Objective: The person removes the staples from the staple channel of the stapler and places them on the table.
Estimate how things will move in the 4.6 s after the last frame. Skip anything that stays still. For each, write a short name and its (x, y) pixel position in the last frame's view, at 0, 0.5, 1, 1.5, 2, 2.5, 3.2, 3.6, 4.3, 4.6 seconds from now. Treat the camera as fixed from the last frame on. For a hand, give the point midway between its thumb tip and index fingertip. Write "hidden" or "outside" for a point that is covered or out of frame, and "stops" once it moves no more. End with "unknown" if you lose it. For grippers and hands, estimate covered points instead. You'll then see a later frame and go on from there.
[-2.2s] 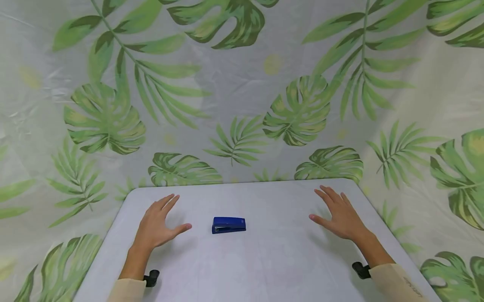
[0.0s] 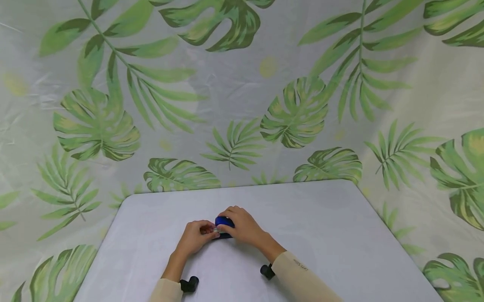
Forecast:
blue stapler: (224, 228) (235, 232) (239, 232) (239, 232) (237, 233) (229, 234) (227, 235) (227, 235) (234, 234) (237, 233)
silver strip of staples: hidden hidden hidden hidden hidden hidden hidden (229, 229) (235, 225) (248, 218)
right hand: (222, 221) (242, 213) (267, 216) (272, 222) (250, 220) (237, 229) (235, 228) (234, 227) (240, 223) (253, 217)

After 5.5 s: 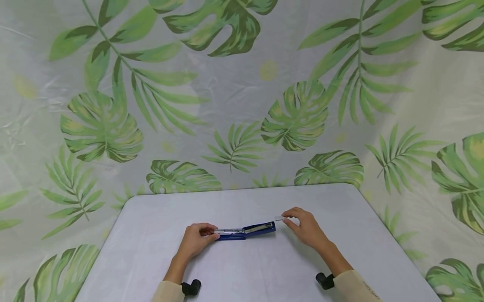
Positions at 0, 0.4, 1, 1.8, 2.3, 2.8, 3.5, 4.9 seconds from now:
silver strip of staples: (280, 218) (287, 226) (288, 231) stops
right hand: (285, 217) (292, 224) (293, 229) (294, 231) (294, 230) (288, 222) (248, 217) (225, 231)

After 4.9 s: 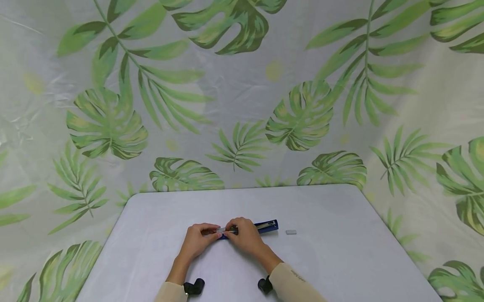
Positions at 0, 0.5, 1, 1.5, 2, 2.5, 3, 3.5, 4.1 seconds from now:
silver strip of staples: (222, 230) (222, 230) (228, 226) (258, 214) (285, 211) (303, 213) (306, 221) (305, 225) (305, 228)
right hand: (228, 230) (227, 228) (235, 225) (264, 214) (291, 210) (309, 212) (312, 220) (311, 223) (311, 227)

